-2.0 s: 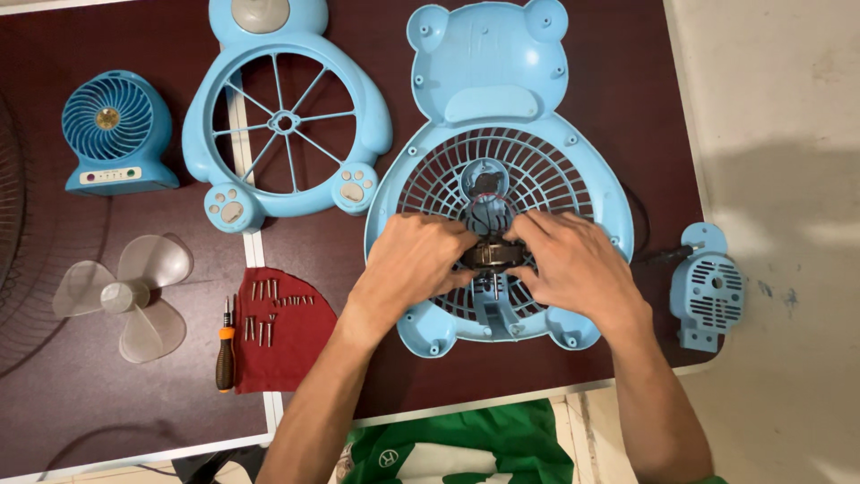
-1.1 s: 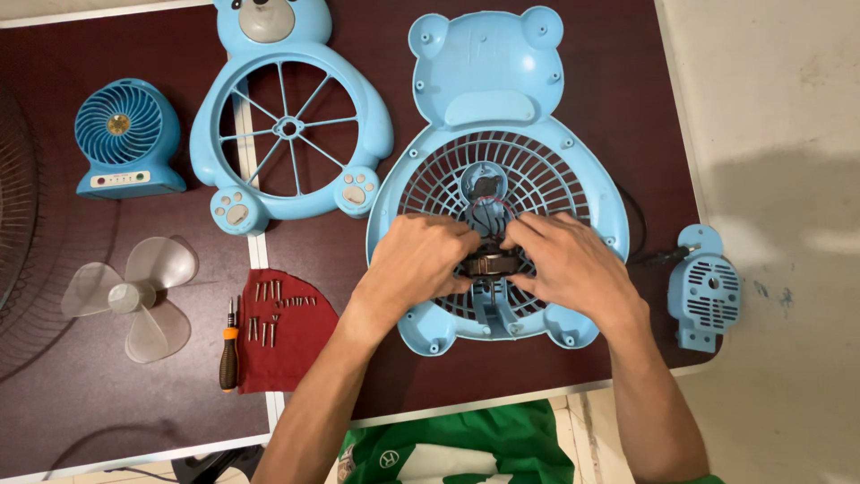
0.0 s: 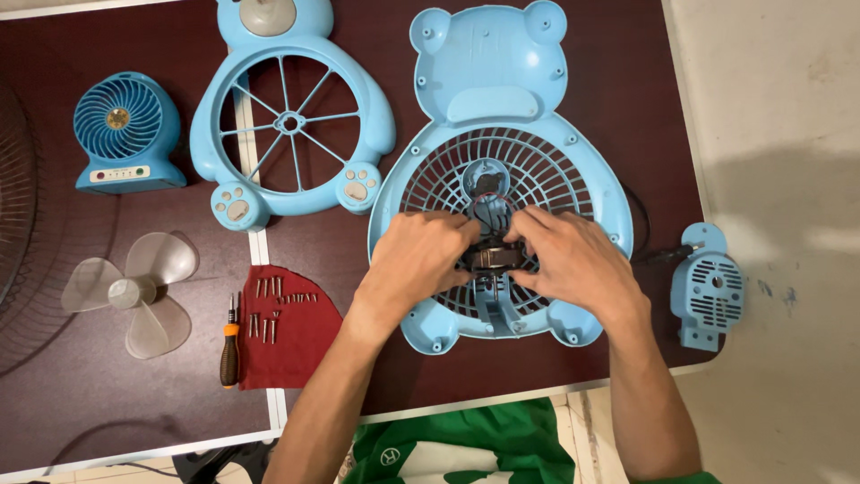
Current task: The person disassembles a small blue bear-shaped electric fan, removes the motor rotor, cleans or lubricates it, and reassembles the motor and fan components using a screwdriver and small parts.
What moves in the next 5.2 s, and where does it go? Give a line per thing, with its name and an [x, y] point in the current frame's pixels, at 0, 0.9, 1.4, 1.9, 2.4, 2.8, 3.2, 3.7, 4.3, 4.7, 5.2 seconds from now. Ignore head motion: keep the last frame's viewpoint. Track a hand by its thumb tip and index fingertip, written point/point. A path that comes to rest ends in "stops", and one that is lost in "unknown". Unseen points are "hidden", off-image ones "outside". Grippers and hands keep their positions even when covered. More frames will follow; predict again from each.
black fan motor with copper coil: [493, 257] [491, 248] [489, 240] [485, 239] [485, 238] [486, 239] [486, 237] [485, 235] [484, 238] stops
left hand: [468, 276]/[462, 242] [473, 274]/[462, 237] [468, 251]/[463, 225] [463, 244]/[452, 225] [465, 243]/[452, 222] [466, 244]/[458, 224] [464, 247]/[459, 226] [464, 244]/[456, 221] [463, 244]/[465, 214] [463, 245]/[467, 219] [462, 246]/[462, 226]
right hand: [513, 280]/[518, 239] [505, 271]/[509, 230] [505, 253]/[507, 220] [500, 247]/[487, 220] [500, 246]/[490, 212] [503, 254]/[489, 212] [512, 235]/[495, 205] [506, 232]/[489, 206] [503, 243]/[488, 213] stops

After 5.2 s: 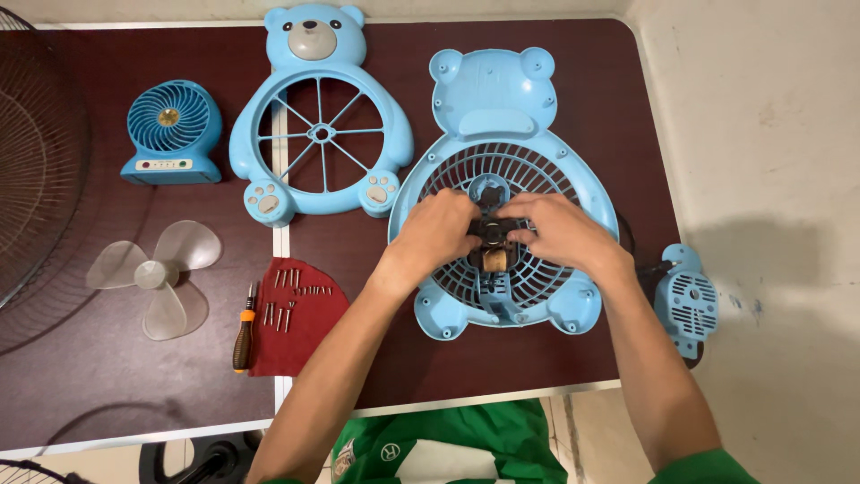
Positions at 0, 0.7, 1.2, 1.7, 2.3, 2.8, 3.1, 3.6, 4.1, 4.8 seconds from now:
orange and black screwdriver: [246, 329] [246, 329] [246, 329] [253, 323] [280, 313] [343, 309] [369, 327] [417, 309] [417, 312] [434, 313]
long silver screw: [288, 320] [288, 320] [288, 320] [288, 320] hidden hidden hidden hidden hidden [309, 303]
left hand: [474, 243]/[474, 225] [447, 243]/[455, 226] [296, 308]/[296, 295] [229, 336]/[211, 323] [250, 330]/[238, 314] [299, 320]/[291, 302] [289, 328]/[295, 317] [275, 333]/[269, 321] [287, 322]/[275, 320] [299, 310]/[293, 305]
right hand: [510, 237]/[497, 215] [520, 237]/[511, 211] [380, 297]/[366, 285] [305, 338]/[291, 328] [305, 339]/[282, 317] [332, 334]/[326, 305] [364, 350]/[362, 320] [410, 324]/[417, 294] [402, 328]/[412, 303] [429, 321]/[437, 296]

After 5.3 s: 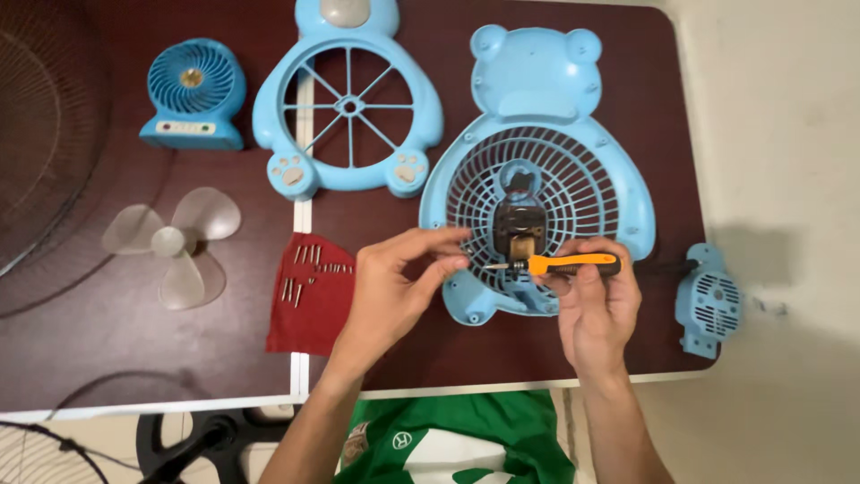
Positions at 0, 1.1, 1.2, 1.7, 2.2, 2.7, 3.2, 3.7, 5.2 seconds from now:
black fan motor with copper coil: [520, 230] [520, 230] [520, 230] [520, 230] [520, 230] [536, 236] stops
orange and black screwdriver: [556, 265] [641, 260] [641, 257] [648, 201] [640, 190] [637, 190] [622, 196] [609, 200] [591, 203]
long silver screw: [466, 258] [582, 248] [583, 243] hidden hidden hidden hidden hidden hidden
left hand: [462, 258]/[465, 233] [573, 253]/[581, 235] [573, 246]/[578, 233] [584, 201]/[600, 182] [573, 204]/[581, 183] [563, 214]/[567, 200] [555, 219]/[560, 204] stops
right hand: [591, 268]/[585, 249] [666, 266]/[670, 245] [660, 265]/[670, 242] [642, 214]/[708, 184] [648, 193]/[688, 161] [643, 191]/[681, 162] [621, 202]/[652, 170] [607, 208]/[633, 178] [586, 211]/[593, 185]

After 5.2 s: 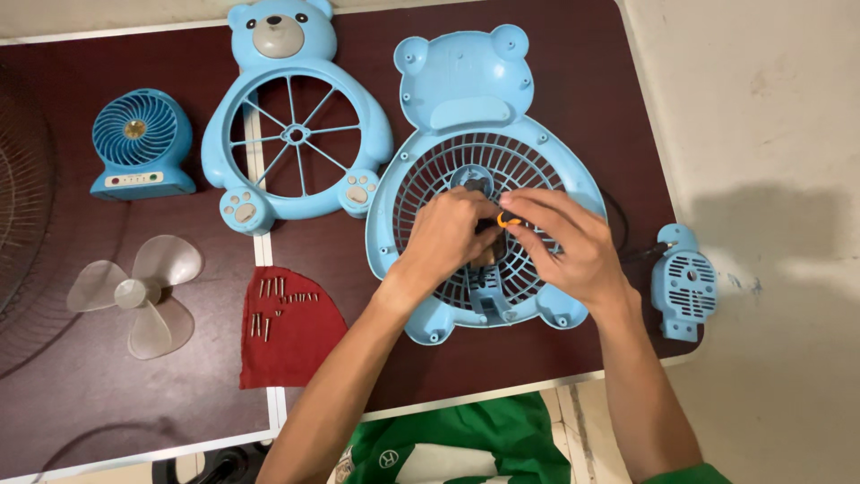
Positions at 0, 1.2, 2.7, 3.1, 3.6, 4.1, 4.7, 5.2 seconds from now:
black fan motor with copper coil: [486, 243] [480, 240] [469, 243] [469, 244] [469, 246] [470, 247] [474, 243] [477, 240]
left hand: [496, 233]/[498, 214] [480, 195]/[472, 199] [488, 220]/[480, 208] stops
right hand: [511, 225]/[509, 201] [529, 220]/[523, 193] [511, 224]/[525, 204] [531, 229]/[519, 209] [523, 231]/[506, 208] [520, 234]/[506, 211] [505, 231]/[503, 213] [523, 228]/[504, 218]

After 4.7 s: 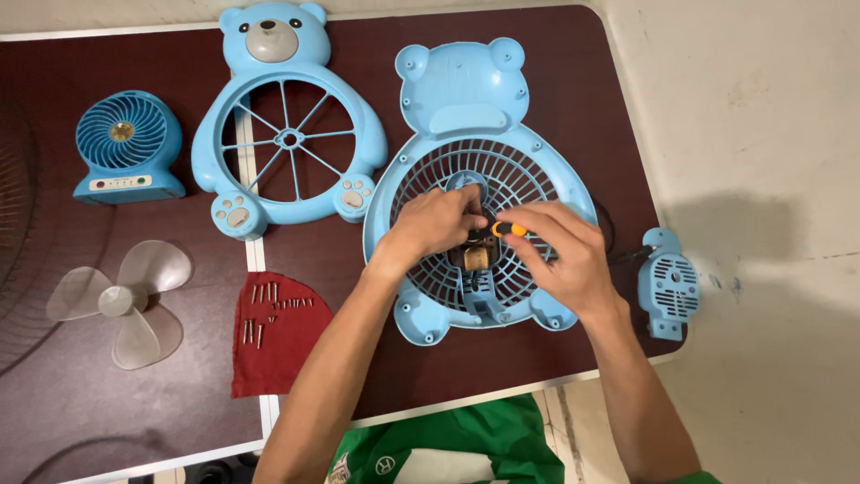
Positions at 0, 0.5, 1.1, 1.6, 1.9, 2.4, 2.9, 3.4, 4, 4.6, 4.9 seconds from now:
right hand: [506, 234]/[505, 215] [523, 230]/[505, 220] [506, 220]/[506, 206] [516, 232]/[501, 213] [492, 222]/[492, 200] [488, 238]/[494, 218] [490, 231]/[500, 210] [502, 219]/[509, 207] [497, 236]/[505, 212] [499, 230]/[501, 211] [511, 236]/[497, 215]

